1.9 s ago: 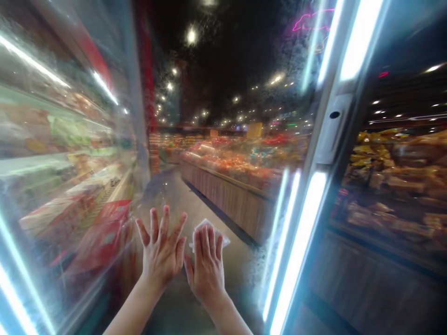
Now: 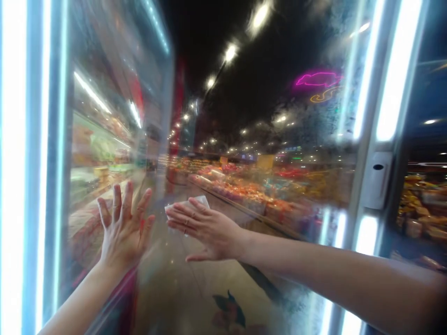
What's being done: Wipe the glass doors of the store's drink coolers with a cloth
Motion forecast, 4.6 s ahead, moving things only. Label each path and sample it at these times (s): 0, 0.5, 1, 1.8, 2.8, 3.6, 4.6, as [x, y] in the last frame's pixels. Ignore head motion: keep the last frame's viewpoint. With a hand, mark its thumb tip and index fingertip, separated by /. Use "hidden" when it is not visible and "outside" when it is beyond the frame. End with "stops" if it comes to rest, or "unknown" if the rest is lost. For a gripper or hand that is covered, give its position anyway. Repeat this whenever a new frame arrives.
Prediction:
white cloth: [187, 210] [169, 190] [165, 174] [168, 192] [285, 150] [331, 161] [247, 263]
left hand: [149, 217]/[152, 193] [134, 218]/[131, 194] [124, 221]/[116, 196] [132, 217]/[131, 192] [232, 191]/[256, 166] [258, 195]/[287, 172] [196, 277]/[202, 251]
right hand: [184, 252]/[168, 211] [164, 235]/[147, 195] [154, 213]/[142, 172] [163, 238]/[145, 195] [252, 194]/[261, 152] [285, 194]/[310, 157] [218, 268]/[237, 243]

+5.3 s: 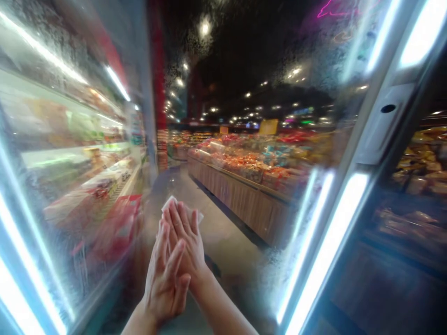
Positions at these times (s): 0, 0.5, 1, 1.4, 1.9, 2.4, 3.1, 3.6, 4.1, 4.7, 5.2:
white cloth: [180, 214] [194, 226] [130, 220] [140, 232] [127, 239] [124, 209] [160, 212] [174, 188] [180, 147] [187, 80] [185, 118]
left hand: [180, 269]/[175, 242] [195, 243]/[196, 225] [145, 236]/[129, 218] [141, 231]/[145, 222] [140, 240]/[137, 223] [137, 219]/[135, 200] [168, 211]/[173, 190] [179, 190]/[193, 168] [189, 166]/[206, 140] [202, 112]/[223, 73] [195, 127]/[218, 96]
right hand: [167, 238]/[164, 214] [198, 242]/[203, 221] [197, 248]/[214, 226] [196, 245]/[209, 226] [197, 247]/[211, 227] [195, 247]/[210, 227] [195, 247]/[209, 228] [197, 247]/[208, 229] [212, 242]/[222, 225] [238, 165]/[248, 126] [240, 161]/[247, 123]

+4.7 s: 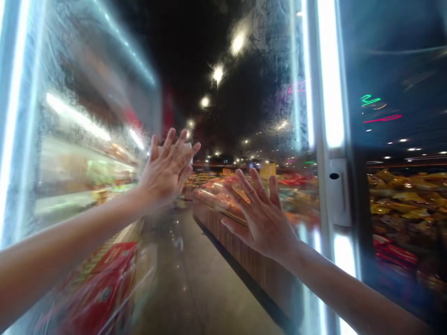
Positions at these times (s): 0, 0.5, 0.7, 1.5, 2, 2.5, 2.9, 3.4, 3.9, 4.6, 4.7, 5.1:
white cloth: [175, 154] [172, 179] [143, 145] [123, 178] [105, 182] [84, 195] [85, 225] [67, 236] [71, 257] outside [77, 325] outside
left hand: [187, 173]/[200, 149] [182, 185]/[198, 164] [160, 167]/[171, 146] [135, 190]/[146, 169] [118, 194]/[128, 173] [101, 208]/[103, 185] [95, 233]/[96, 210] [86, 251]/[84, 227] [93, 276]/[88, 252] outside/[90, 305] outside/[92, 301] outside/[109, 316]
right hand: [223, 220]/[225, 186] [225, 215]/[224, 183] [224, 215]/[220, 185] [169, 204]/[163, 171] [167, 202]/[158, 168] [167, 203]/[158, 167] [167, 202]/[158, 167] [166, 201]/[156, 166] [162, 268]/[156, 235] [143, 307]/[151, 268] [145, 304]/[150, 268] [148, 303]/[150, 268]

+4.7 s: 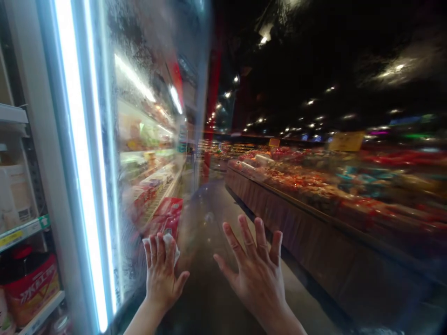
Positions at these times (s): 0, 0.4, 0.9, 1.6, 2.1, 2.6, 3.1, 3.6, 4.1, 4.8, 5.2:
white cloth: [162, 249] [173, 264] [191, 250] [249, 272] [264, 255] [254, 219] [192, 213] [148, 232] [139, 245] [228, 256] [315, 263]
left hand: [188, 265]/[171, 236] [198, 279]/[184, 250] [217, 279]/[205, 243] [278, 305]/[280, 261] [287, 301]/[299, 259] [274, 271]/[285, 232] [209, 248]/[207, 219] [158, 252]/[151, 235] [152, 258]/[140, 243] [222, 277]/[234, 264] [284, 277]/[315, 265]
right hand: [218, 252]/[227, 224] [221, 251]/[227, 225] [220, 249]/[226, 224] [288, 276]/[311, 255] [295, 284]/[314, 262] [296, 287]/[316, 265] [261, 275]/[277, 255] [215, 274]/[221, 256] [202, 270]/[201, 250] [232, 289]/[246, 271] [298, 319]/[319, 277]

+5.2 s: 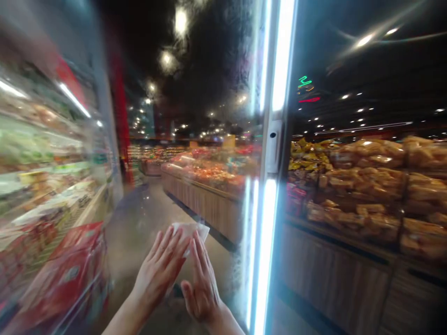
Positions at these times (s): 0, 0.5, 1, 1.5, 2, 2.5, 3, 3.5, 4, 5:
white cloth: [191, 234] [231, 240] [237, 212] [225, 117] [193, 79] [121, 64] [39, 69] outside outside [143, 41]
left hand: [179, 255]/[188, 236] [165, 243]/[171, 220] [156, 228]/[162, 202] [121, 174]/[121, 143] [86, 155]/[80, 123] [29, 152]/[14, 112] outside outside outside [78, 133]/[56, 86]
right hand: [182, 282]/[191, 243] [211, 256]/[226, 229] [218, 232]/[232, 206] [198, 158]/[210, 120] [163, 126]/[171, 85] [98, 133]/[100, 77] [38, 146]/[28, 81] outside outside [122, 109]/[119, 54]

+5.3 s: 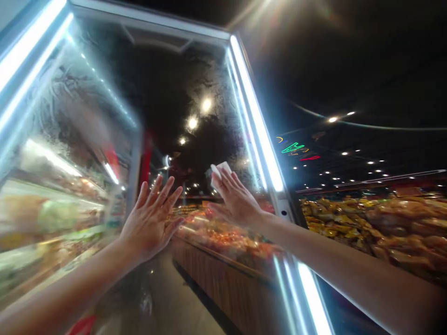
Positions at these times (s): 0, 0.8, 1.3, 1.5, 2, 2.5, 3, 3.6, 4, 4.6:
white cloth: [221, 176] [223, 223] [206, 268] [191, 300] [140, 274] [161, 281] [236, 331] [285, 295] [265, 289] [187, 270]
left hand: [181, 217]/[183, 187] [188, 286]/[188, 245] [155, 334]/[153, 291] outside/[139, 298] outside/[78, 307] outside/[75, 320] outside/[185, 308] unknown
right hand: [206, 211]/[209, 177] [200, 270]/[212, 230] [177, 318]/[195, 273] [163, 334]/[178, 286] outside/[120, 287] outside/[133, 310] outside/[226, 314] outside/[280, 292] outside/[258, 287] outside/[168, 283]

